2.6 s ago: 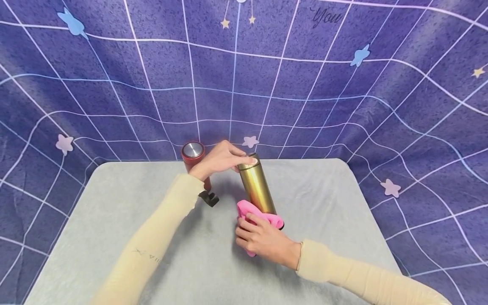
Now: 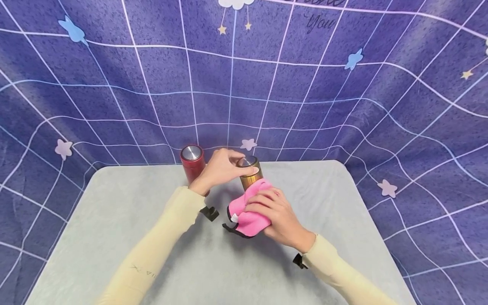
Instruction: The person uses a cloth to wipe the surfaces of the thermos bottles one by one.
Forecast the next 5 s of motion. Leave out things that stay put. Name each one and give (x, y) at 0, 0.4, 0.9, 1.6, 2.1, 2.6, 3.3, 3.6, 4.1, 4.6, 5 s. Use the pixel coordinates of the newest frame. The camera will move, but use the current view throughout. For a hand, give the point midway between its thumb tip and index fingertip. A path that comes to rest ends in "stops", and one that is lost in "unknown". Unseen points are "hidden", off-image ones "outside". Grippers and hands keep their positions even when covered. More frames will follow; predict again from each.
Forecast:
gold thermos bottle: (252, 180) (253, 184) (252, 186) (251, 189) (250, 189) (251, 190) (249, 189) (249, 189) (249, 189) (246, 187) hidden
pink and gray cloth: (249, 212) (274, 210) (300, 202) (297, 201) (298, 197) (285, 170) (255, 167) (258, 169) (260, 171) (257, 173) (248, 181)
left hand: (242, 170) (249, 166) (249, 169) (250, 179) (248, 184) (248, 187) (248, 184) (248, 183) (247, 183) (245, 183) (239, 183)
right hand: (245, 213) (271, 206) (300, 194) (298, 194) (298, 189) (284, 161) (250, 163) (256, 165) (259, 171) (258, 178) (246, 187)

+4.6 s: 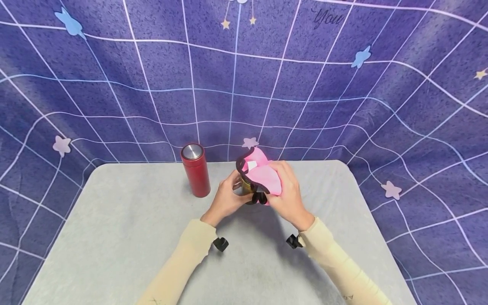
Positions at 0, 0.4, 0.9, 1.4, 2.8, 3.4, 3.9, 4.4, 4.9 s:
pink and gray cloth: (259, 174) (250, 182) (246, 179) (241, 177) (253, 166) (254, 167) (258, 168) (269, 166) (286, 178)
right hand: (260, 179) (248, 188) (243, 183) (234, 178) (241, 161) (248, 160) (251, 160) (261, 157) (280, 166)

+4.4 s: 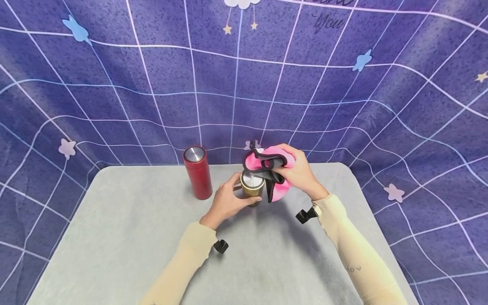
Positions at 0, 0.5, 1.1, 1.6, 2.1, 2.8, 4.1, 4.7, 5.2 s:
gold thermos bottle: (252, 191) (250, 190) (247, 186) (250, 187) (249, 185) (251, 186) (253, 181) stops
pink and gray cloth: (271, 169) (288, 180) (299, 198) (303, 198) (303, 198) (296, 199) (298, 192) (297, 195) (291, 201)
left hand: (250, 189) (248, 188) (240, 184) (237, 182) (233, 178) (235, 179) (236, 174) stops
right hand: (263, 159) (282, 169) (294, 186) (301, 188) (304, 190) (295, 193) (295, 181) (293, 183) (289, 189)

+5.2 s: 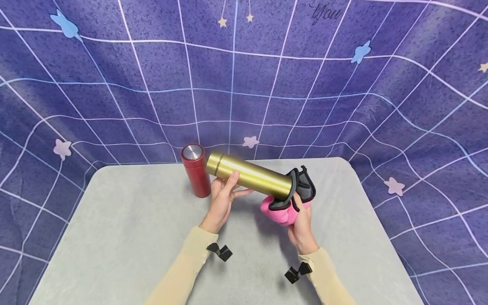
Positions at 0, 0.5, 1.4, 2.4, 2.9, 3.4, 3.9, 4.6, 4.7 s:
gold thermos bottle: (251, 176) (252, 176) (247, 172) (250, 172) (262, 173) (267, 174) (264, 173) stops
pink and gray cloth: (291, 197) (289, 201) (286, 198) (303, 200) (304, 201) (303, 201) (301, 203) (286, 210) (283, 210)
left hand: (233, 171) (236, 173) (236, 172) (246, 167) (260, 167) (264, 166) (260, 168) (239, 189) (235, 193)
right hand: (288, 185) (287, 188) (286, 189) (307, 188) (305, 190) (301, 191) (300, 193) (280, 200) (278, 201)

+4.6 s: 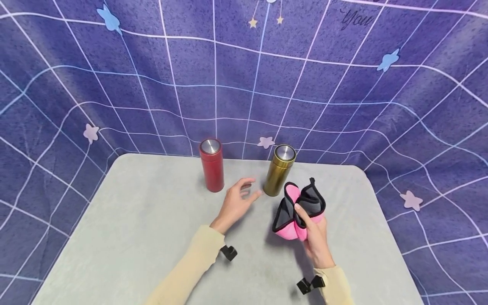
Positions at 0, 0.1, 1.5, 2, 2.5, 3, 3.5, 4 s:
pink and gray cloth: (298, 211) (296, 210) (248, 181) (250, 170) (250, 162) (251, 162) (250, 167) (248, 171)
left hand: (253, 186) (249, 190) (201, 175) (208, 165) (207, 152) (209, 149) (206, 150) (202, 152)
right hand: (293, 201) (291, 201) (243, 171) (244, 158) (246, 150) (246, 150) (246, 154) (242, 160)

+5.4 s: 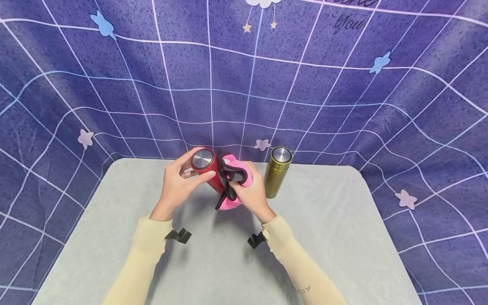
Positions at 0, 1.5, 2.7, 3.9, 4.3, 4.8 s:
pink and gray cloth: (233, 180) (241, 190) (235, 187) (223, 186) (220, 193) (220, 192)
right hand: (224, 172) (234, 182) (226, 176) (220, 187) (216, 191) (215, 193)

